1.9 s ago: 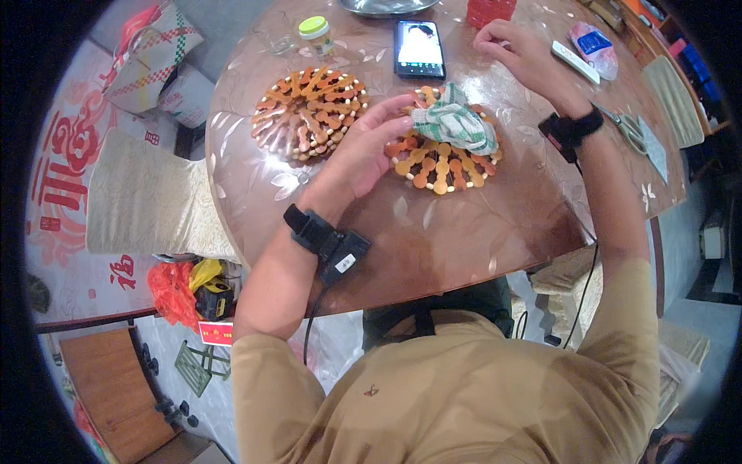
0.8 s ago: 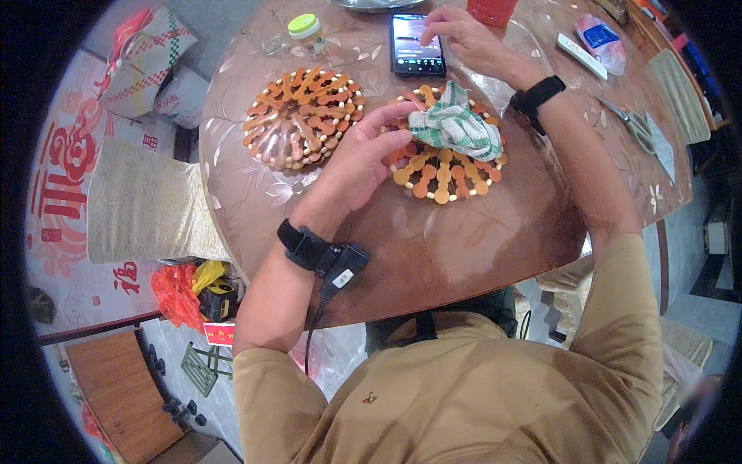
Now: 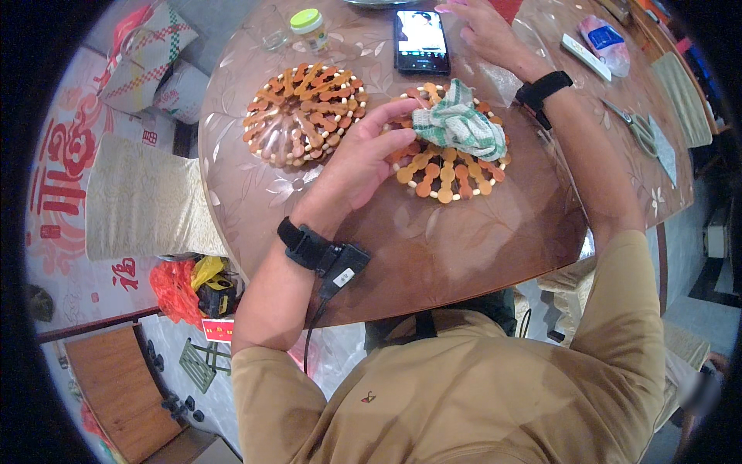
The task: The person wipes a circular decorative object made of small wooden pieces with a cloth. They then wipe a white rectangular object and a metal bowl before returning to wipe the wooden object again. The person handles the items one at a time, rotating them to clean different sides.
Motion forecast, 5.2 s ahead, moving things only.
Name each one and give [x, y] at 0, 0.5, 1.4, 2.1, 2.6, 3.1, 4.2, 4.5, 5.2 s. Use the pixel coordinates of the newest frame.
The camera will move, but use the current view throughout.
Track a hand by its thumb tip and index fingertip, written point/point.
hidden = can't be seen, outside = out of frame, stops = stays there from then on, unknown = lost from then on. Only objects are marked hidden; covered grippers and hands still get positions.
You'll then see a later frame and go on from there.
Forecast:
round wooden trivet: [450, 144] [450, 144] [447, 152] [445, 140] [446, 150] [436, 142] [435, 135] [446, 144] [443, 151]
green and white cloth: [460, 124] [460, 124] [430, 108] [453, 94] [447, 97] [451, 98] [481, 90] [499, 97] [457, 100]
left hand: [415, 131]/[421, 105] [411, 134]/[419, 102] [414, 137]/[418, 103] [420, 137]/[413, 88] [423, 151]/[426, 96] [416, 144]/[413, 94] [414, 134]/[399, 75] [424, 155]/[424, 91] [435, 155]/[445, 114]
right hand: [453, 23]/[454, 22] [460, 23]/[455, 21] [446, 113]/[418, 92] [466, 102]/[449, 78] [449, 107]/[440, 82] [453, 108]/[442, 86] [478, 85]/[466, 51] [496, 94]/[470, 62] [455, 112]/[442, 86]

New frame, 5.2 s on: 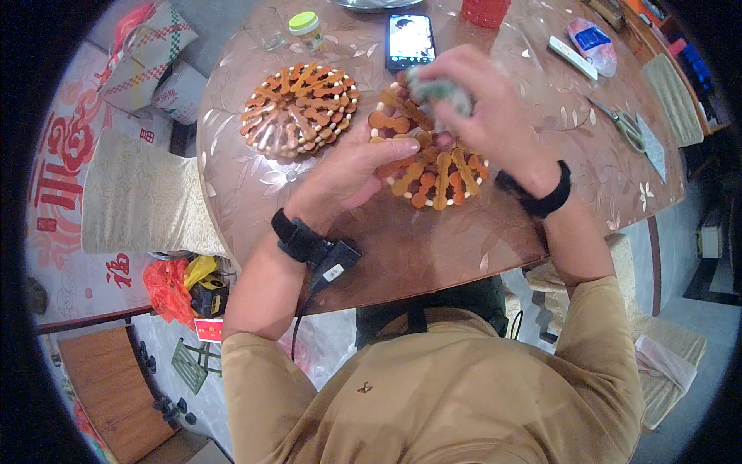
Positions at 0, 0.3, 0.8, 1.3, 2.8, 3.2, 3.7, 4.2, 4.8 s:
round wooden trivet: [429, 142] [431, 131] [432, 132] [432, 141] [297, 108] stops
green and white cloth: [441, 93] [461, 85] [462, 90] [461, 103] [459, 100] [458, 101] [463, 99] [513, 49] [509, 114]
stainless steel bowl: [378, 2] [378, 2] [378, 2] [378, 2] outside outside outside [452, 97] [475, 140]
left hand: [419, 143]/[431, 107] [414, 136]/[422, 101] [413, 138]/[417, 99] [405, 130]/[408, 112] [357, 15]/[367, 5] [377, 14]/[376, 8] outside [327, 152]/[344, 137] [395, 181]/[411, 155]
right hand: [439, 105]/[426, 80] [460, 85]/[455, 67] [469, 90]/[463, 74] [471, 102]/[460, 87] [474, 102]/[468, 92] [471, 98]/[465, 92] [474, 103]/[468, 91] [507, 55]/[506, 49] [505, 108]/[502, 88]

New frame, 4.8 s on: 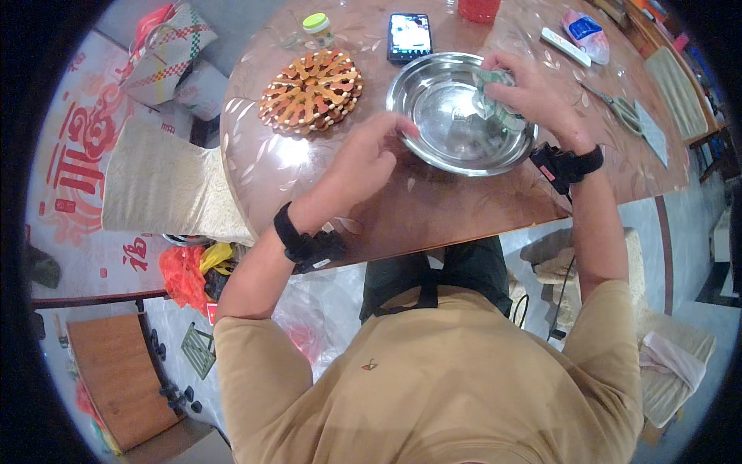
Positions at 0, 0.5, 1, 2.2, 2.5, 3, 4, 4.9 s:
green and white cloth: [497, 95] [481, 112] [455, 154] [472, 149] [472, 149] [472, 149] [488, 145] [538, 121]
stainless steel bowl: [461, 114] [457, 108] [459, 119] [467, 120] [465, 121] [462, 122] [462, 119] [540, 77]
left hand: [393, 152]/[407, 129] [413, 109]/[408, 82] [411, 119]/[409, 89] [410, 120]/[406, 91] [409, 123]/[406, 94] [411, 125]/[407, 93] [408, 123]/[396, 86] [517, 136]/[542, 91]
right hand: [491, 88]/[489, 72] [485, 108]/[468, 89] [466, 150]/[437, 150] [622, 424]/[601, 281] [633, 377]/[603, 276] [548, 193]/[521, 146] [507, 149]/[484, 133] [553, 140]/[557, 105]

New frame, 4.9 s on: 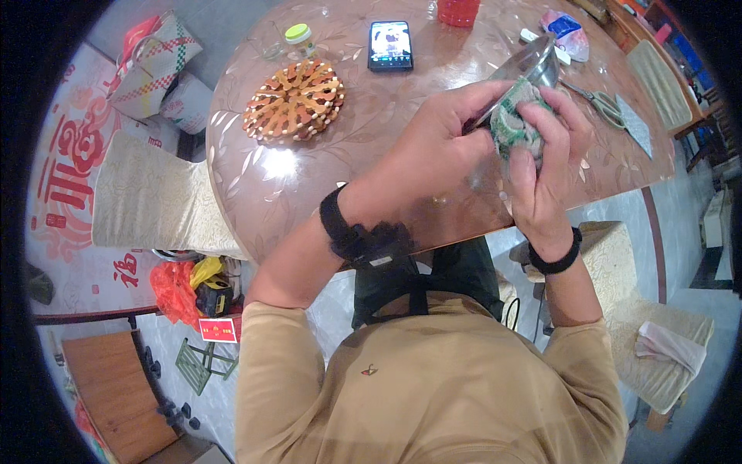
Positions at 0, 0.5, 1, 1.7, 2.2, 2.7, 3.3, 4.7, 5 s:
green and white cloth: [518, 119] [524, 79] [563, 117] [591, 128] [585, 126] [596, 100] [594, 108] [584, 119] [584, 119]
stainless steel bowl: [518, 75] [498, 106] [569, 75] [540, 80] [522, 59] [509, 58] stops
white remote control: [559, 52] [559, 52] [559, 52] [559, 52] [559, 52] [559, 52] [559, 52] [568, 55] [546, 65]
left hand: [498, 136]/[521, 89] [486, 140]/[499, 82] [547, 96]/[550, 45] [507, 113]/[542, 111] [501, 90]/[518, 89] [485, 113]/[509, 106] [431, 160]/[457, 145] [453, 171]/[471, 155] [473, 135]/[474, 110]
right hand: [534, 137]/[536, 102] [538, 81]/[537, 55] [570, 95]/[553, 86] [589, 134]/[587, 122] [585, 134]/[579, 121] [585, 84]/[581, 77] [582, 96]/[578, 90] [569, 54]/[572, 44] [549, 74]/[541, 47]

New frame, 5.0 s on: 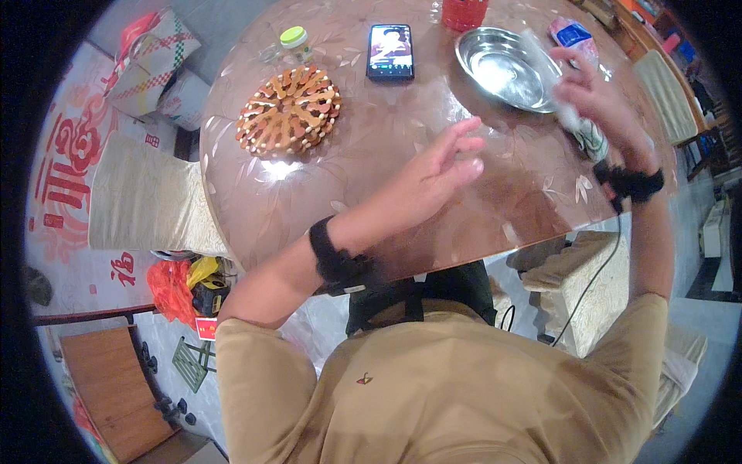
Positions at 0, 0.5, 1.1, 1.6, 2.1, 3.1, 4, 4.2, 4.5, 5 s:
green and white cloth: [590, 140] [590, 140] [562, 160] [425, 176] [423, 136] [438, 72] [446, 84] [456, 98] [448, 91] [454, 97]
white remote control: [552, 79] [444, 153] [423, 127] [415, 126] [420, 134] [428, 142] [419, 145] stops
left hand: [471, 159]/[474, 128] [414, 121]/[461, 121] [395, 97]/[440, 100] [389, 100]/[437, 103] [397, 102]/[438, 107] [403, 106]/[449, 115] [405, 107]/[442, 123] stops
right hand: [555, 90]/[547, 59] [497, 146]/[507, 108] [562, 162]/[558, 139] [433, 183]/[425, 163] [433, 147]/[427, 128] [439, 81]/[427, 65] [429, 92]/[428, 80] [436, 97]/[431, 86] [427, 96]/[428, 89] [439, 97]/[426, 84]

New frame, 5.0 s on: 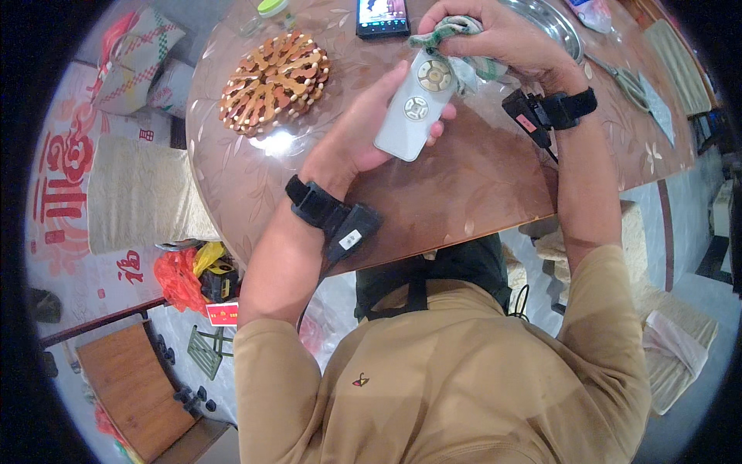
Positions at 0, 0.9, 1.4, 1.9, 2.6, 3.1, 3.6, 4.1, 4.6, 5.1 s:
green and white cloth: [460, 46] [460, 50] [457, 54] [457, 42] [443, 43] [455, 20] [416, 62] [388, 58] [428, 48] [426, 70]
white remote control: [417, 103] [423, 108] [420, 106] [403, 79] [400, 79] [394, 68] [393, 67] [361, 75] [380, 73] [373, 74]
left hand: [399, 63]/[446, 81] [407, 67]/[452, 90] [402, 65]/[449, 86] [371, 51]/[420, 57] [365, 52]/[409, 53] [355, 46]/[406, 42] [349, 49]/[390, 37] [333, 57]/[371, 49] [353, 59]/[387, 48] [352, 56]/[382, 48]
right hand: [442, 48]/[426, 35] [438, 54]/[431, 41] [433, 51]/[425, 39] [436, 28]/[424, 11] [416, 43]/[408, 20] outside [414, 72]/[396, 49] [398, 72]/[393, 55] [419, 59]/[407, 31] [408, 46]/[400, 31]

